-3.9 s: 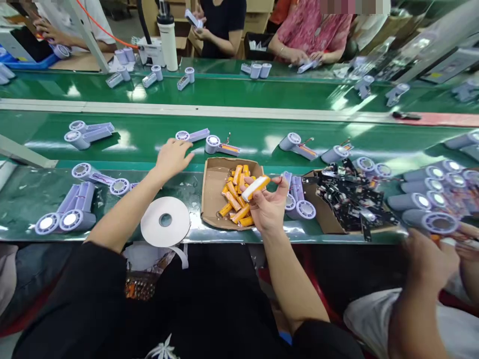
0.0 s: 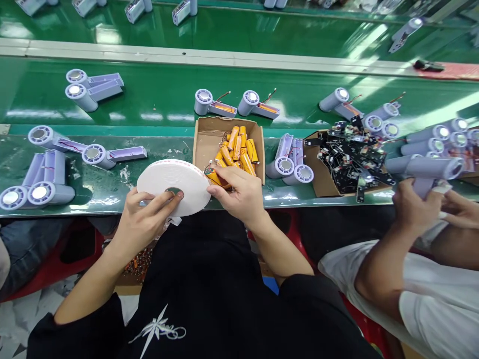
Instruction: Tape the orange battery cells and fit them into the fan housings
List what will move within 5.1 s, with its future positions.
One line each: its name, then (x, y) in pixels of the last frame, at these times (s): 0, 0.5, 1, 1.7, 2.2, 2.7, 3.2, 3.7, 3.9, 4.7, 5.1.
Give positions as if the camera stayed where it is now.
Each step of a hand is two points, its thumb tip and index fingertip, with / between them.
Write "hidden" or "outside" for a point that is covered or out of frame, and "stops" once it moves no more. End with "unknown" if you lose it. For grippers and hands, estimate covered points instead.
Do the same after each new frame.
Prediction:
white tape roll: (174, 188) (180, 205) (159, 192) (159, 192) (159, 192) (159, 192) (156, 188) (126, 170) (151, 179) (178, 199) (171, 193)
orange battery cell: (215, 176) (222, 180) (265, 149) (178, 81) (174, 103) (226, 97) stops
orange battery cell: hidden hidden hidden hidden hidden hidden hidden (223, 165) (223, 152) (215, 171) (205, 182)
lavender fan housing: (90, 95) (90, 95) (90, 95) (154, 95) (162, 99) (162, 88) (213, 90) stops
left hand: (164, 209)/(184, 194) (187, 228)/(195, 212) (146, 141)/(147, 137) (165, 106)/(164, 108) (169, 97)/(170, 99) (170, 124)/(174, 113) (146, 209)/(156, 192) (137, 199)/(129, 177) (151, 202)/(153, 184) (168, 216)/(179, 206) (156, 211)/(174, 200)
right hand: (200, 190)/(204, 173) (226, 175)/(227, 154) (261, 156)/(280, 135) (176, 90)/(175, 70) (177, 111)/(173, 105) (196, 122)/(187, 119) (169, 240)/(174, 239) (211, 174)/(221, 171) (213, 155)/(222, 162) (216, 183)/(240, 179) (209, 193)/(214, 174)

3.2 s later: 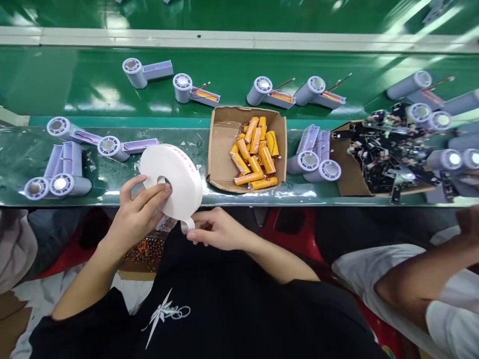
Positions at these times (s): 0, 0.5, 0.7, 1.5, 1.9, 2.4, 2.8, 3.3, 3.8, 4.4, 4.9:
white tape roll: (170, 182) (141, 163) (166, 173) (192, 194) (185, 188) (190, 188) (191, 197) (169, 189) stops
orange battery cell: hidden (240, 160) (244, 145) (241, 165) (227, 178) (253, 161) (354, 110) (265, 148) (267, 112) (205, 93) (242, 87)
lavender fan housing: (142, 72) (142, 72) (142, 72) (142, 72) (142, 72) (142, 72) (142, 72) (188, 50) (191, 96) (197, 96) (229, 78)
left hand: (160, 203)/(171, 186) (151, 193)/(145, 170) (165, 196)/(169, 178) (182, 211)/(194, 201) (170, 205)/(189, 195) (191, 212)/(203, 196) (180, 215)/(196, 201) (194, 88)/(190, 82) (185, 107)/(190, 105) (200, 89)/(198, 93) (195, 120)/(197, 110)
right hand: (185, 236)/(189, 234) (226, 168)/(237, 165) (231, 148)/(239, 156) (239, 179)/(264, 175) (229, 189)/(233, 168) (242, 173)/(256, 156) (313, 130)/(317, 121) (253, 158)/(269, 144) (252, 130)/(271, 104) (208, 102)/(203, 92) (225, 118)/(228, 116)

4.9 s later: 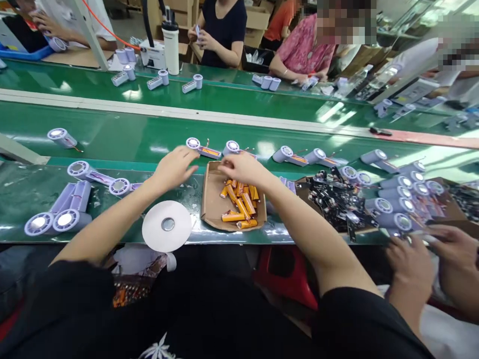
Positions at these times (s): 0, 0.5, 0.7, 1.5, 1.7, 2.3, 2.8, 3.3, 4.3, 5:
white tape roll: (167, 225) (167, 222) (172, 220) (172, 220) (169, 219) (169, 219) (169, 219) (169, 219) (150, 197) (184, 217)
orange battery cell: hidden (250, 189) (236, 213) (269, 178) (253, 191) (192, 137) (182, 149) (218, 157) stops
orange battery cell: hidden hidden hidden hidden hidden hidden hidden hidden (229, 198) (232, 212)
lavender fan housing: (126, 186) (126, 186) (126, 186) (126, 186) (138, 186) (175, 152) (180, 152) (185, 153) (212, 150) (212, 150)
left hand: (195, 169)/(196, 162) (155, 243)/(166, 229) (169, 239)/(176, 226) (168, 236)/(170, 217) (144, 196)/(144, 193) (175, 151)/(175, 152) (180, 146)/(180, 148) (184, 146)/(184, 140) (159, 222)/(151, 205) (179, 234)/(186, 223)
right hand: (217, 169)/(220, 167) (226, 197)/(231, 188) (214, 227)/(220, 204) (266, 180)/(275, 163) (250, 198)/(263, 178) (191, 149)/(187, 137) (185, 159)/(180, 153) (194, 152)/(189, 149) (223, 200)/(232, 199) (211, 226)/(217, 202)

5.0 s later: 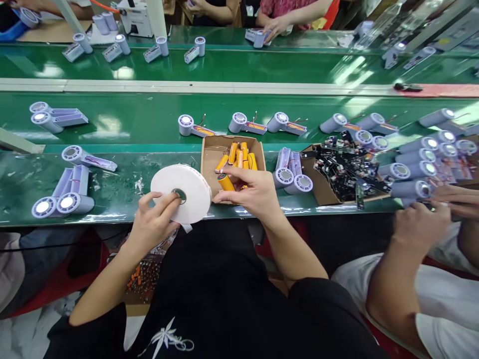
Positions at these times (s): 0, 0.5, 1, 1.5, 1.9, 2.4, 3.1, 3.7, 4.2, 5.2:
white tape roll: (180, 194) (183, 191) (167, 194) (167, 194) (167, 194) (167, 194) (167, 194) (161, 199) (163, 196) (168, 185)
orange battery cell: (226, 183) (232, 185) (234, 156) (236, 128) (190, 118) (188, 130) (202, 124) (219, 116) stops
lavender fan housing: (85, 158) (85, 158) (91, 163) (168, 125) (179, 133) (183, 133) (188, 129) (206, 124) stops
left hand: (178, 212)/(183, 200) (197, 211)/(192, 199) (111, 164)/(108, 163) (167, 132)/(163, 133) (177, 140)/(176, 139) (185, 125)/(186, 124) (190, 121)/(191, 121) (153, 220)/(162, 205) unknown
right hand: (206, 199)/(212, 176) (229, 182)/(237, 161) unknown

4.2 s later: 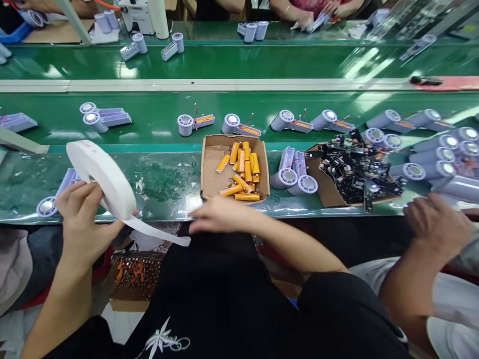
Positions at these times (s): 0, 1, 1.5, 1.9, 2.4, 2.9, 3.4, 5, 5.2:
white tape roll: (163, 196) (168, 186) (175, 200) (170, 202) (170, 202) (170, 202) (170, 202) hidden (148, 186)
orange battery cell: hidden (211, 190) (300, 143) (278, 186) (273, 148) (194, 123) (193, 137) (225, 122) (225, 122)
lavender fan housing: (78, 196) (78, 196) (78, 196) (86, 183) (178, 127) (181, 133) (185, 135) (213, 122) (213, 122)
right hand: (193, 224)/(192, 219) (205, 206)/(201, 189) (282, 154)/(282, 135) (269, 188)/(280, 169) (259, 151)/(272, 125) (191, 127)/(185, 114) (192, 141)/(188, 137) (198, 229)/(196, 223) (230, 193)/(224, 190)

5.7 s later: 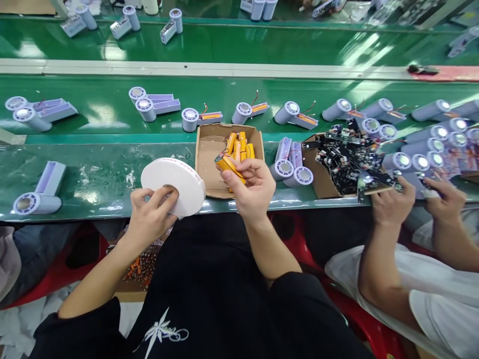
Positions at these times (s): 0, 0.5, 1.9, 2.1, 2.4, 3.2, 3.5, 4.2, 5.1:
white tape roll: (173, 187) (171, 182) (163, 187) (163, 187) (163, 187) (146, 180) (131, 173) (154, 181) (177, 190)
orange battery cell: (230, 171) (223, 172) (142, 91) (131, 105) (136, 117) (149, 112) stops
orange battery cell: hidden hidden hidden hidden hidden hidden hidden (241, 158) (218, 192)
lavender fan housing: (39, 195) (39, 195) (124, 115) (126, 114) (129, 116) (135, 109) stops
left hand: (169, 209)/(180, 193) (176, 211)/(183, 190) (129, 111)/(131, 119) (132, 109)/(135, 116) (135, 108)/(139, 115) (151, 208)/(157, 188) (141, 205)/(137, 182) (156, 206)/(159, 189) (175, 207)/(189, 193)
right hand: (221, 174)/(230, 168) (210, 191)/(210, 179) (147, 106)/(144, 90) (141, 118)/(134, 109) (146, 128)/(141, 123) (206, 210)/(203, 200) (168, 252)/(179, 255) (231, 160)/(230, 150) (207, 205)/(210, 183)

